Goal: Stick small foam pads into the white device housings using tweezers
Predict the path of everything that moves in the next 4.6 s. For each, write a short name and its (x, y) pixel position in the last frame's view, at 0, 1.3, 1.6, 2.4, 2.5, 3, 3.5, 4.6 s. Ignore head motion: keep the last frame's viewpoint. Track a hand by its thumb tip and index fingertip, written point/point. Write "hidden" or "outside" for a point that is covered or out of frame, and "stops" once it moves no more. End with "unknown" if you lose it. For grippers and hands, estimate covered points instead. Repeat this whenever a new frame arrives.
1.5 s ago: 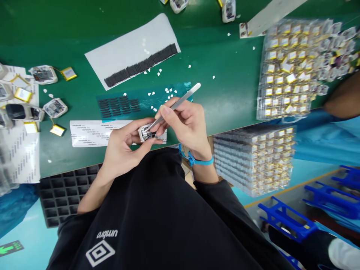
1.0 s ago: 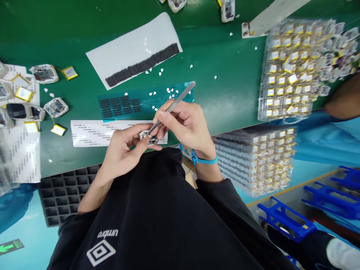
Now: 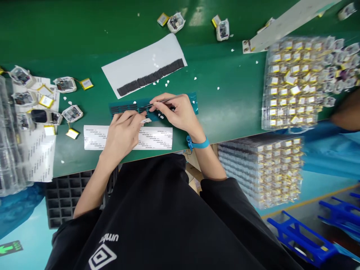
metal tweezers: (160, 102) (181, 145) (174, 150) (173, 147) (173, 147) (186, 143) (208, 130) (196, 119)
white device housing with battery: (145, 121) (139, 104) (139, 111) (143, 113) (143, 112) (148, 113) (56, 42) (12, 38)
white device housing with battery: (176, 22) (176, 22) (176, 22) (176, 22) (176, 22) (176, 22) (176, 22) (138, 95)
left hand: (143, 122)/(151, 118) (145, 105)/(138, 110) (145, 112)/(133, 119) (152, 112)/(143, 113) (152, 112)/(144, 111) (156, 119)/(148, 103) (74, 28)/(64, 24) (145, 82)/(142, 81)
right hand: (157, 102)/(154, 112) (169, 136)/(156, 135) (161, 139)/(153, 138) (163, 136)/(154, 133) (162, 136)/(154, 133) (170, 136)/(162, 132) (202, 125)/(195, 121) (192, 121)/(181, 109)

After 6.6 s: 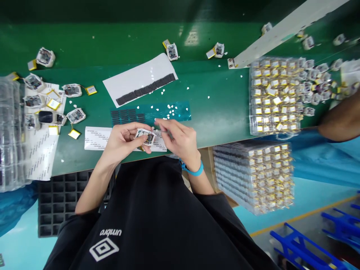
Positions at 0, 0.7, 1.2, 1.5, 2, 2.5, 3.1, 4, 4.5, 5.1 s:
metal tweezers: (168, 133) (159, 141) (170, 126) (190, 132) (188, 133) (184, 127) (192, 128) (187, 121) (180, 123) (159, 110)
white device housing with battery: (145, 137) (145, 135) (148, 140) (156, 144) (159, 143) (159, 143) (160, 143) (162, 137) (157, 140) (139, 124)
left hand: (156, 138)/(156, 131) (156, 133)/(151, 130) (154, 136)/(151, 135) (162, 145)/(165, 144) (163, 144)/(169, 140) (163, 144)/(170, 139) (165, 141)/(169, 140) (172, 146)/(174, 129) (160, 139)/(166, 132) (140, 126)/(147, 123)
right hand: (169, 127)/(157, 121) (164, 132)/(151, 128) (151, 130)/(151, 132) (191, 123)/(175, 135) (184, 128)/(180, 135) (179, 122)/(179, 133) (197, 121)/(187, 130) (184, 117)/(177, 127) (174, 122)/(169, 130) (160, 109)/(156, 117)

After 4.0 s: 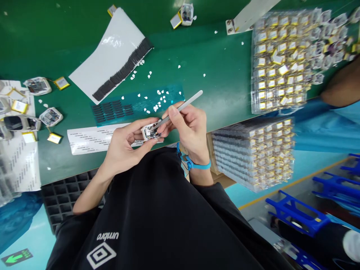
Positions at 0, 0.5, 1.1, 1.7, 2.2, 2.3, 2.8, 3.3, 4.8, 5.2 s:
metal tweezers: (177, 110) (169, 113) (145, 99) (148, 95) (159, 120) (158, 129) (144, 150) (145, 153) (156, 148) (180, 119)
white device housing with battery: (151, 132) (146, 134) (116, 119) (123, 120) (74, 126) (76, 125) hidden hidden hidden (44, 65)
left hand: (164, 140)/(164, 120) (151, 133)/(157, 124) (125, 121)/(134, 117) (131, 122)/(139, 120) (106, 114)/(109, 121) (107, 112)/(112, 127) (113, 113)/(107, 120) (118, 116)/(111, 122) (126, 116)/(120, 121) (90, 77)/(53, 53)
right hand: (172, 106)/(167, 118) (162, 112)/(158, 123) (146, 99)/(143, 109) (147, 99)/(136, 96) (159, 121)/(147, 112) (153, 132)/(142, 126) (136, 150)/(131, 150) (137, 151)/(134, 146) (147, 146)/(141, 143) (180, 116)/(172, 114)

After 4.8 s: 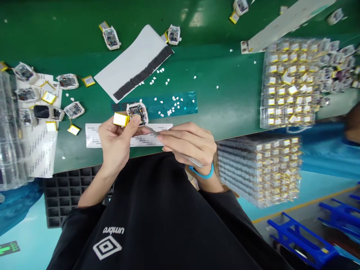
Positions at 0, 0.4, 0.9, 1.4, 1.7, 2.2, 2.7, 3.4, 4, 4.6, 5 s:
metal tweezers: (173, 147) (194, 124) (202, 119) (185, 126) (167, 141) (172, 136) (169, 145) (173, 126) (165, 140) (166, 149) (189, 127)
white device housing with battery: hidden (95, 63) (22, 31) stops
white device housing with battery: (111, 38) (111, 38) (98, 33) (159, 109) (153, 125) (144, 125) (145, 125) (151, 136) (151, 133) (157, 136) (168, 135)
left hand: (150, 114)/(140, 119) (115, 77)/(88, 53) (122, 51)/(99, 29) (158, 102)/(151, 93) (164, 115)/(157, 109) (157, 118)/(149, 112) (155, 120)/(154, 111) (161, 132)/(163, 129) (163, 130)/(153, 125) (164, 135)/(158, 133) (167, 136)/(166, 137)
right hand: (164, 144)/(159, 141) (194, 121)/(187, 118) (202, 114)/(193, 113) (172, 119)/(172, 110) (157, 120)/(155, 112) (168, 121)/(157, 120) (162, 124)/(153, 125) (180, 109)/(166, 102) (169, 123)/(157, 121) (171, 132)/(161, 125) (171, 127)/(174, 131)

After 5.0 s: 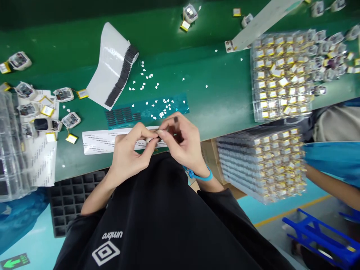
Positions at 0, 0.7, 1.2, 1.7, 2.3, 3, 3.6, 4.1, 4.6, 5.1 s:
metal tweezers: (177, 127) (186, 133) (183, 130) (196, 120) (179, 121) (173, 120) (173, 124) (153, 107) (158, 108) (178, 117)
white device housing with battery: (153, 137) (157, 138) (157, 137) (151, 134) (152, 139) (149, 141) (147, 141) (135, 122) (139, 121) (116, 103)
left hand: (159, 138)/(157, 139) (160, 139)/(163, 138) (159, 137)/(162, 136) (156, 130)/(157, 126) (158, 147)/(164, 127) (157, 150)/(161, 131) (151, 143)/(158, 132) (138, 122)/(142, 120) (142, 122)/(146, 121) (121, 102)/(121, 110)
right hand: (160, 129)/(164, 132) (183, 132)/(178, 134) (179, 129)/(179, 134) (197, 114)/(190, 122) (172, 119)/(171, 127) (164, 122)/(166, 127) (165, 124)/(164, 129) (154, 106)/(150, 112) (154, 111)/(147, 110) (179, 117)/(175, 109)

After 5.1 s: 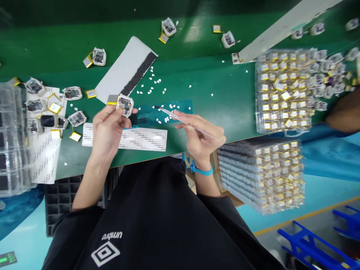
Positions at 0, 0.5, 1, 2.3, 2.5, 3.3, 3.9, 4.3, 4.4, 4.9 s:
metal tweezers: (187, 123) (161, 148) (161, 156) (176, 148) (176, 146) (165, 147) (160, 145) (161, 141) (163, 148) (171, 133)
white device housing with battery: (125, 105) (123, 112) (128, 123) (48, 57) (47, 57) (40, 60) (40, 60) (40, 60) (40, 60) hidden
white device housing with battery: (99, 56) (99, 56) (99, 56) (99, 56) (62, 54) (131, 133) (137, 135) (145, 140) (146, 142) (145, 143)
left hand: (130, 104)/(128, 112) (135, 112)/(124, 116) (138, 124)/(122, 131) (69, 51)/(51, 46) (94, 65)/(74, 49) (142, 127)/(140, 121) (144, 131)/(148, 126) (152, 138)/(156, 136) (154, 139)/(158, 137) (159, 141)/(156, 140)
right hand: (187, 123)/(185, 115) (156, 146)/(153, 143) (155, 151)/(152, 150) (172, 143)/(164, 141) (173, 143)/(166, 141) (149, 137)/(148, 125) (157, 133)/(146, 132) (158, 132)/(153, 132) (161, 134)/(155, 133) (176, 125)/(160, 118)

